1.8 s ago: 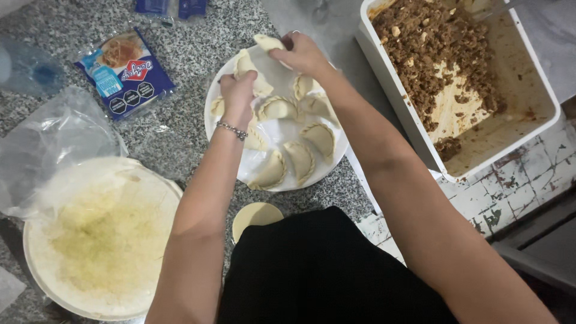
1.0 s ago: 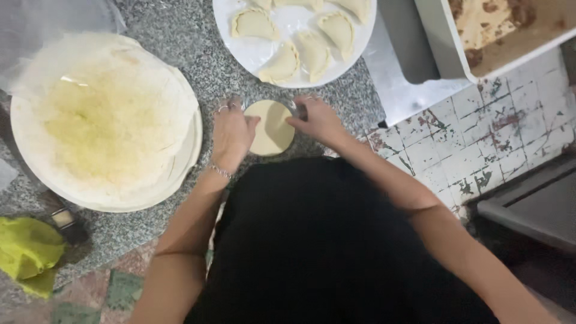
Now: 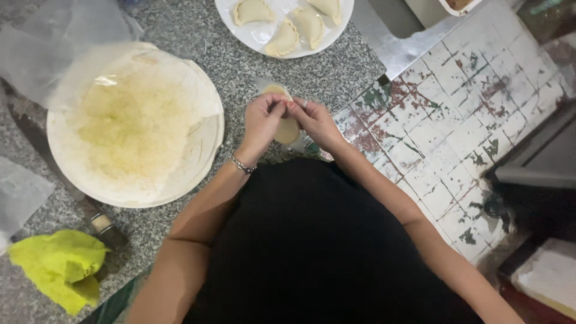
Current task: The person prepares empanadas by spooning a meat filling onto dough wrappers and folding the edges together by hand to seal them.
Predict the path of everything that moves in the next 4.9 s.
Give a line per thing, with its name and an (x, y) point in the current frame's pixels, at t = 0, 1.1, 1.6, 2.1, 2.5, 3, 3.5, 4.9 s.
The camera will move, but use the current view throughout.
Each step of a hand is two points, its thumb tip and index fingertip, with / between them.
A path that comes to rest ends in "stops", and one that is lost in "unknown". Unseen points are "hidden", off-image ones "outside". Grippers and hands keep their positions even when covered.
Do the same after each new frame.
round dough wrapper for filling: (282, 115) (344, 107) (425, 84) (499, 25) outside outside (522, 17) outside
stack of dough wrappers on plastic film: (279, 115) (250, 104) (239, 111) stops
left hand: (285, 102)/(290, 101) (222, 98)/(220, 98) (437, 58)/(431, 52) outside outside outside outside/(503, 11) outside
right hand: (290, 104)/(283, 99) (361, 91)/(359, 94) (455, 64)/(450, 62) (506, 9)/outside outside outside outside outside

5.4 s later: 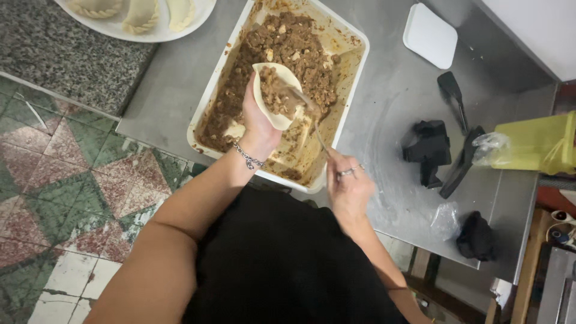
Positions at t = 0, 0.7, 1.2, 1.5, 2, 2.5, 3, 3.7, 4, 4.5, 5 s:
round dough wrapper for filling: (276, 95) (277, 88) (275, 86) (276, 88) (275, 88) (268, 102) (275, 121) (308, 152) (304, 156) (308, 115) (277, 102)
metal spoon: (314, 123) (315, 133) (321, 138) (315, 133) (315, 137) (335, 91) (347, 96) stops
left hand: (254, 80)/(272, 75) (255, 68)/(274, 64) (252, 65)/(273, 61) (254, 65)/(275, 60) (251, 65)/(273, 59) (241, 78)/(268, 71) (250, 101)/(282, 91) (282, 140)/(305, 121) (275, 147)/(298, 128) (289, 149)/(296, 113) (249, 114)/(248, 94)
right hand: (329, 160)/(326, 152) (340, 163)/(337, 158) (349, 162)/(341, 158) (342, 160)/(336, 155) (344, 164)/(340, 159) (346, 96)/(346, 94) (321, 138)/(343, 93) (324, 173)/(346, 156) (322, 176)/(329, 164) (323, 99)/(319, 93) (299, 97)/(290, 85)

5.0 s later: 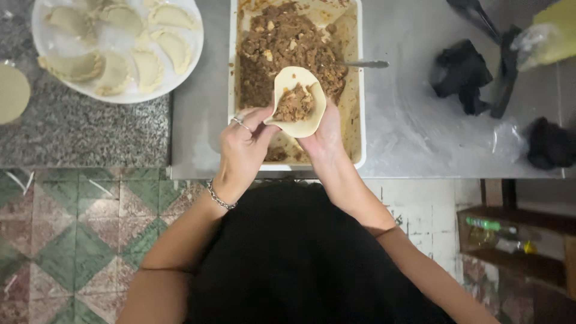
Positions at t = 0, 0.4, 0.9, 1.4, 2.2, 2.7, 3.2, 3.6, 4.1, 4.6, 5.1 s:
round dough wrapper for filling: (298, 103) (310, 105) (323, 108) (317, 102) (282, 105) (277, 104) (282, 99) (287, 97) (289, 93) (274, 104) (298, 122)
metal spoon: (356, 64) (356, 64) (356, 64) (356, 64) (354, 65) (355, 82) (343, 91) (318, 103) (317, 111) (347, 91) (344, 105)
left hand: (280, 125)/(272, 109) (279, 121)/(279, 116) (298, 122)/(292, 120) (284, 90)/(314, 78) (257, 85)/(281, 74) (250, 88)/(272, 80) (252, 81)/(268, 76) (263, 80)/(271, 76) (268, 82)/(280, 81) (242, 89)/(259, 81) (268, 101)/(284, 94)
right hand: (315, 88)/(303, 80) (327, 100)/(311, 87) (348, 102)/(328, 87) (348, 117)/(344, 106) (360, 71)/(372, 60) (382, 108)/(381, 109) (374, 116)/(370, 111) (354, 131)/(343, 120) (353, 132)/(343, 123) (371, 98)/(368, 95) (339, 108)/(336, 93)

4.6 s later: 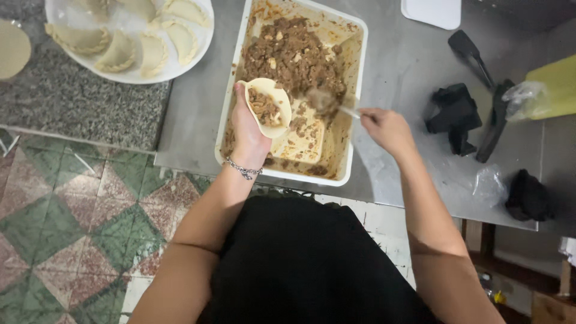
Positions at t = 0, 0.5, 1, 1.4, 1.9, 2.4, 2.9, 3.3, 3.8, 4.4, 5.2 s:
round dough wrapper for filling: (267, 107) (286, 128) (284, 119) (287, 116) (281, 112) (273, 118) (294, 125) (309, 127) (275, 122) (257, 130) (257, 189)
metal spoon: (340, 108) (328, 116) (338, 121) (332, 113) (332, 124) (328, 168) (327, 166) stops
left hand: (238, 87)/(257, 83) (259, 103)/(278, 100) (263, 98)/(276, 100) (265, 90)/(279, 96) (258, 88)/(275, 92) (241, 97)/(264, 89) (261, 109)/(285, 95) (297, 149)/(288, 132) (251, 141)/(249, 139) (247, 148)/(240, 152) (246, 222)/(241, 226)
right hand: (362, 119)/(359, 116) (327, 122)/(326, 107) (355, 127)/(359, 130) (357, 134)/(354, 126) (351, 137)/(354, 137) (346, 180)/(351, 174) (314, 144)/(318, 139) (330, 110)/(319, 109) (299, 108)/(289, 107) (273, 107)/(263, 111) (267, 195)/(242, 164)

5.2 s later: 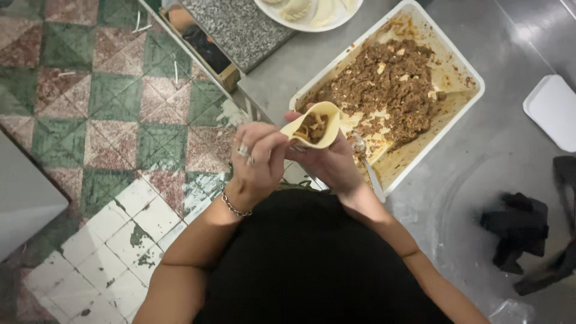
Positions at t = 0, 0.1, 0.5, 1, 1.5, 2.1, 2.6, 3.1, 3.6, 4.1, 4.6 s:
round dough wrapper for filling: (314, 126) (311, 124) (289, 92) (337, 122) (395, 168) (423, 176) (454, 219) (453, 207) (379, 144) (225, 77) (181, 21)
left hand: (291, 137)/(287, 136) (287, 136)/(284, 133) (259, 94)/(255, 73) (315, 100)/(315, 95) (377, 138)/(389, 128) (405, 166)/(406, 159) (427, 156)/(428, 160) (452, 206)/(457, 196) (361, 139)/(360, 130) (200, 70)/(203, 71) (173, 14)/(172, 11)
right hand: (315, 143)/(311, 107) (307, 139)/(307, 104) (282, 112)/(294, 87) (320, 138)/(347, 123) (381, 172)/(406, 166) (398, 182)/(425, 173) (441, 222)/(456, 215) (442, 212)/(462, 204) (392, 148)/(398, 138) (243, 74)/(249, 76) (191, 9)/(195, 8)

